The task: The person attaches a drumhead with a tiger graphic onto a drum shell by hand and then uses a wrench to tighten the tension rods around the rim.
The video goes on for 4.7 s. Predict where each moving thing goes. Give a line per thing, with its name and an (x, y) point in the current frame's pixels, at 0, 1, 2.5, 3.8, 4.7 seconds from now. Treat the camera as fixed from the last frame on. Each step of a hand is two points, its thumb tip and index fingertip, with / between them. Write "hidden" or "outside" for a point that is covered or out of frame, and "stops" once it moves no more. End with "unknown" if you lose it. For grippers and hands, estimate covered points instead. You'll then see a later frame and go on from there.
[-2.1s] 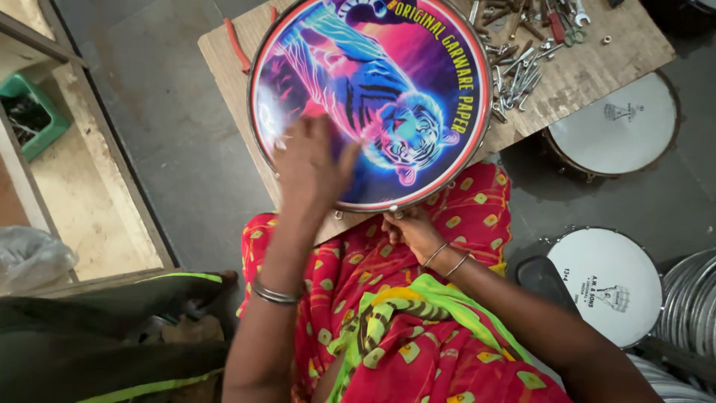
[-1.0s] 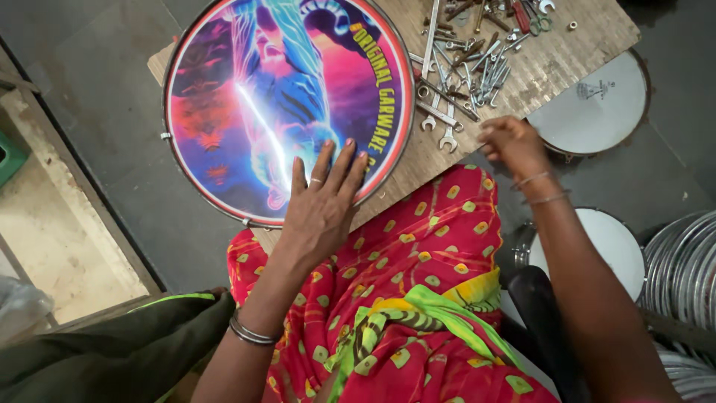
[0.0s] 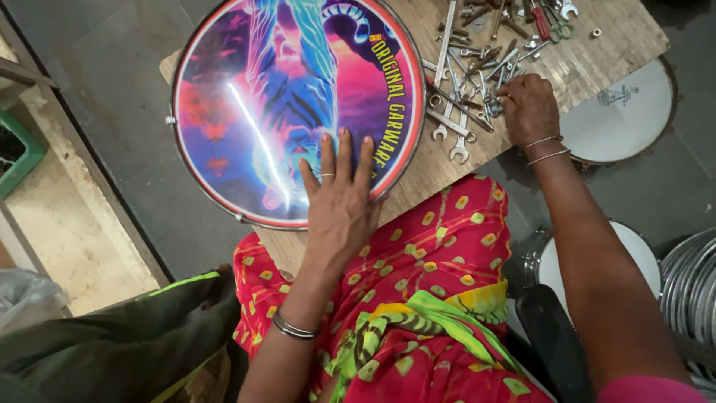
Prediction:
left hand: (382, 195)/(366, 138) (372, 206)/(362, 145) (452, 236)/(466, 221) (383, 199)/(355, 148) (387, 196)/(359, 146)
right hand: (505, 102)/(500, 94) (547, 203)/(519, 168) (503, 262)/(474, 233) (497, 97)/(492, 88) (449, 163)/(440, 156)

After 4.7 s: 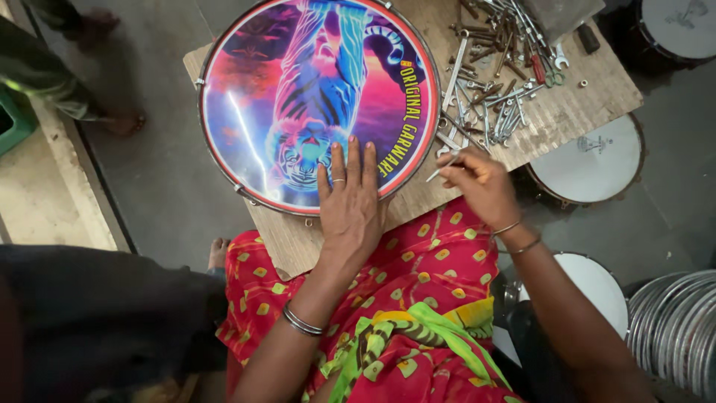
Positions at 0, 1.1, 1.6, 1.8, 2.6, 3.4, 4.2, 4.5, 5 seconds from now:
silver tension bolt: (443, 168) (423, 166) (423, 166) hidden hidden (388, 196) hidden hidden hidden
left hand: (388, 194)/(368, 143) (385, 198)/(365, 145) (411, 183)/(419, 165) (416, 179)/(420, 159) (401, 189)/(401, 177) (388, 200)/(379, 193) (399, 194)/(386, 192) stops
right hand: (447, 169)/(439, 162) (419, 176)/(438, 141) (417, 176)/(436, 141) (445, 165)/(453, 138) (500, 120)/(499, 114) (458, 176)/(453, 165) (396, 200)/(394, 197) (396, 203)/(391, 200) (398, 201)/(387, 196)

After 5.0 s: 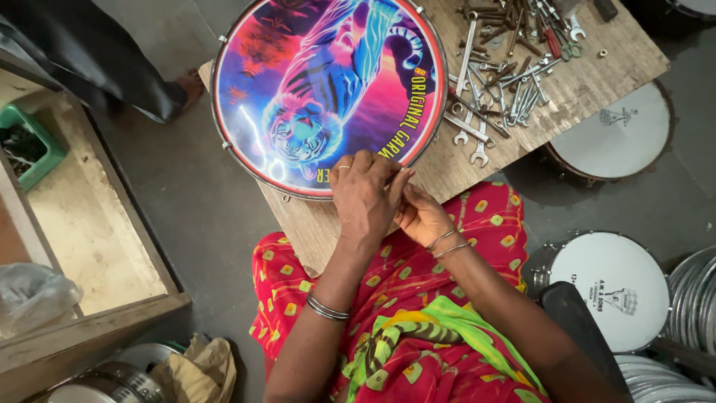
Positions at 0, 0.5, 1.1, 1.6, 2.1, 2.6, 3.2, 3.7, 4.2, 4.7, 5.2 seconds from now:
right hand: (412, 186)/(401, 182) (410, 175)/(398, 189) (412, 181)/(403, 188) (407, 180)/(398, 178) (413, 177)/(406, 184) (414, 181)/(405, 179) (416, 177)/(430, 166) (412, 180)/(433, 173) (403, 196)/(424, 178) (402, 187)/(417, 170) (413, 172)/(437, 163)

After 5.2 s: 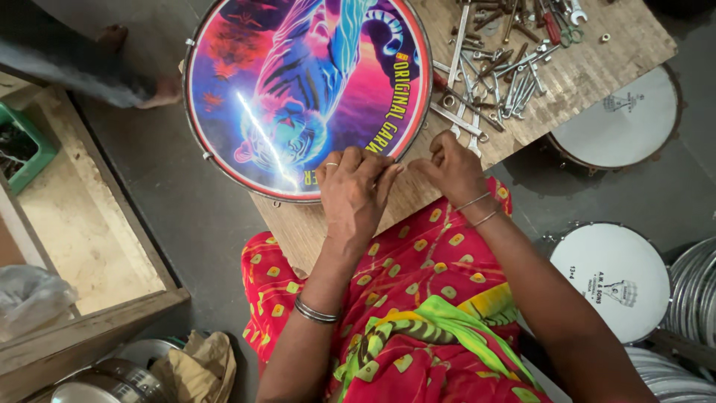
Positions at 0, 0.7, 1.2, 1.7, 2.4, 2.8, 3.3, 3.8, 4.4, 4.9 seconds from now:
left hand: (398, 167)/(388, 162) (397, 167)/(386, 164) (395, 168)/(387, 162) (394, 170)/(386, 164) (396, 168)/(386, 163) (395, 171)/(386, 167) (395, 170)/(385, 165) (397, 171)/(386, 166) (396, 173)/(386, 167) (404, 270)/(394, 261)
right hand: (408, 164)/(433, 153) (407, 172)/(423, 157) (399, 170)/(393, 184) (401, 166)/(399, 193) (401, 165)/(406, 197) (407, 174)/(401, 192) (403, 174)/(400, 188) (402, 171)/(403, 196) (402, 174)/(400, 187) (374, 195)/(365, 208)

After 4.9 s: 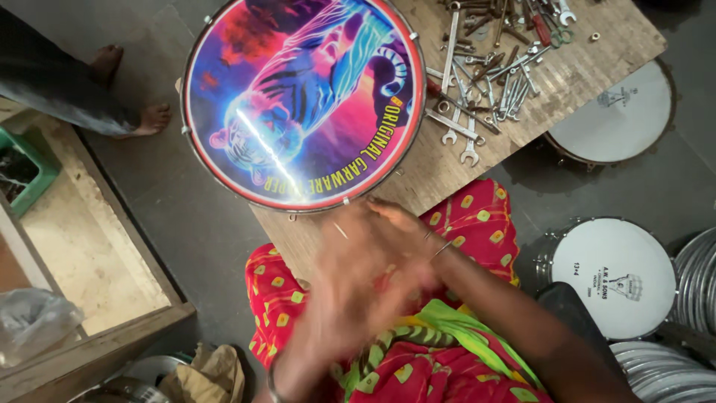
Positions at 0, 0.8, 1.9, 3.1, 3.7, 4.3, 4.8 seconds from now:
drum with tiger graphic drumhead: (303, 97) (293, 98) (293, 98) (293, 98) (293, 98) (293, 98) (283, 99)
silver tension bolt: hidden (495, 139) (544, 127) (524, 80) (226, 256) (246, 228) (248, 221)
left hand: (408, 271)/(398, 262) (357, 368)/(343, 363) (391, 332)/(375, 330) (267, 227)/(271, 247) (280, 206)/(290, 202) (277, 207)/(285, 201) (272, 210)/(262, 200)
right hand: (375, 200)/(367, 213) (507, 130)/(501, 134) (559, 110)/(553, 113) (550, 72)/(554, 73) (267, 229)/(269, 219) (241, 232)/(240, 220) (275, 231)/(256, 196)

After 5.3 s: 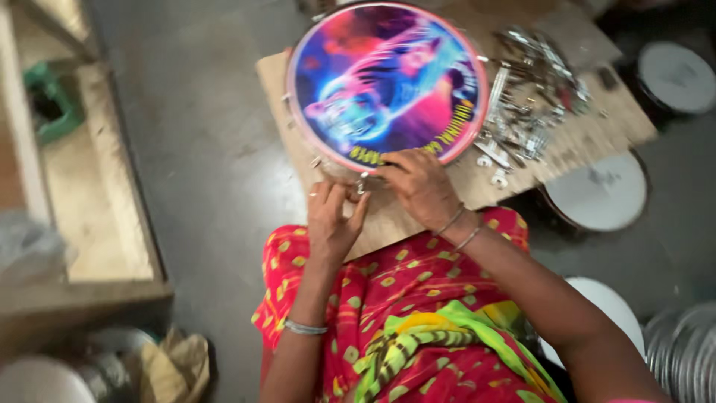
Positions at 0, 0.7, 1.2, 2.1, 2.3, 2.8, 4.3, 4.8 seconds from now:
drum with tiger graphic drumhead: (387, 86) (369, 96) (379, 91) (370, 107) stops
silver tension bolt: (364, 181) (411, 183) (414, 180) hidden hidden hidden hidden hidden
left hand: (366, 195)/(354, 195) (408, 185)/(404, 177) (412, 186)/(407, 179) (418, 190)/(411, 182) (414, 191)/(408, 183) (419, 190)/(410, 181) (420, 201)/(412, 191) (419, 200)/(411, 192)
right hand: (392, 180)/(381, 166) (488, 172)/(486, 159) (537, 136)/(533, 132) (460, 161)/(459, 155) (444, 185)/(440, 181) (413, 204)/(410, 203) (414, 213)/(405, 205) (413, 211)/(407, 207)

